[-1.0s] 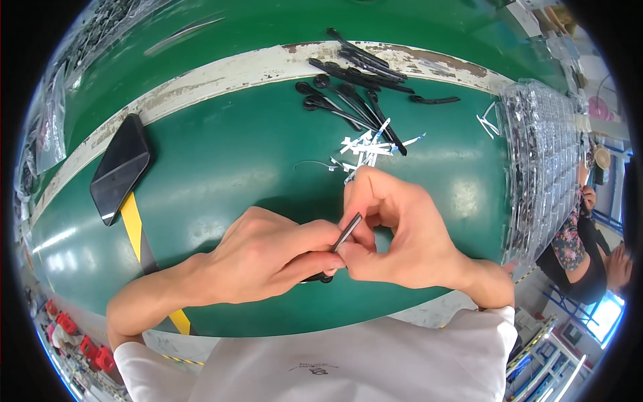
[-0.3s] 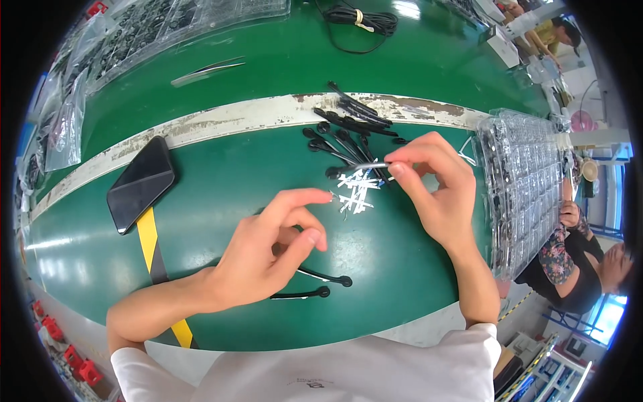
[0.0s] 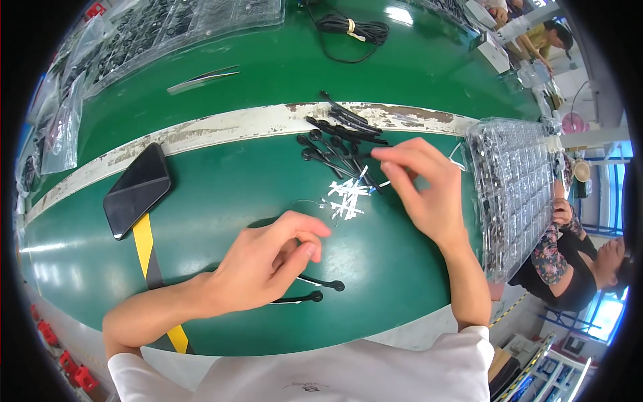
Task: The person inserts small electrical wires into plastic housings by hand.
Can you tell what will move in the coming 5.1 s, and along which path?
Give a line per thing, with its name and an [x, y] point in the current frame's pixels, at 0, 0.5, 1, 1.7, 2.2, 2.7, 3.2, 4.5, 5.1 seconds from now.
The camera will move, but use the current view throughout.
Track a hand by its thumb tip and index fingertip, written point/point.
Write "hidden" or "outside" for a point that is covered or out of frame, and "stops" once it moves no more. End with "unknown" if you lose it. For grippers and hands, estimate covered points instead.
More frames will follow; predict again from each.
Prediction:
black plastic housing: [402, 149] [402, 149] [403, 147] [329, 226] [367, 159] stops
black plastic housing with wire: [321, 282] [321, 282] [321, 282] [321, 282] [321, 282] [321, 282] [334, 278] [323, 256] [316, 262]
pile of white paper strips: [349, 196] [329, 219] stops
thin white strip: hidden hidden hidden hidden hidden [439, 155] [435, 158] [426, 161] [426, 161]
left hand: [307, 249]/[322, 231] [315, 255]/[324, 245] [314, 254]/[319, 245] [316, 244]/[316, 230] [311, 261]/[318, 261] [315, 288]/[313, 283] [321, 276]/[321, 271] [310, 252]/[308, 253] [303, 256]/[305, 255]
right hand: [385, 169]/[380, 156] [358, 225]/[345, 217] [419, 153]/[421, 145] [356, 225]/[359, 219] [452, 140]/[450, 135] [454, 163]/[456, 158] [447, 159]/[448, 151] [334, 261]/[335, 251] [328, 268]/[333, 261]

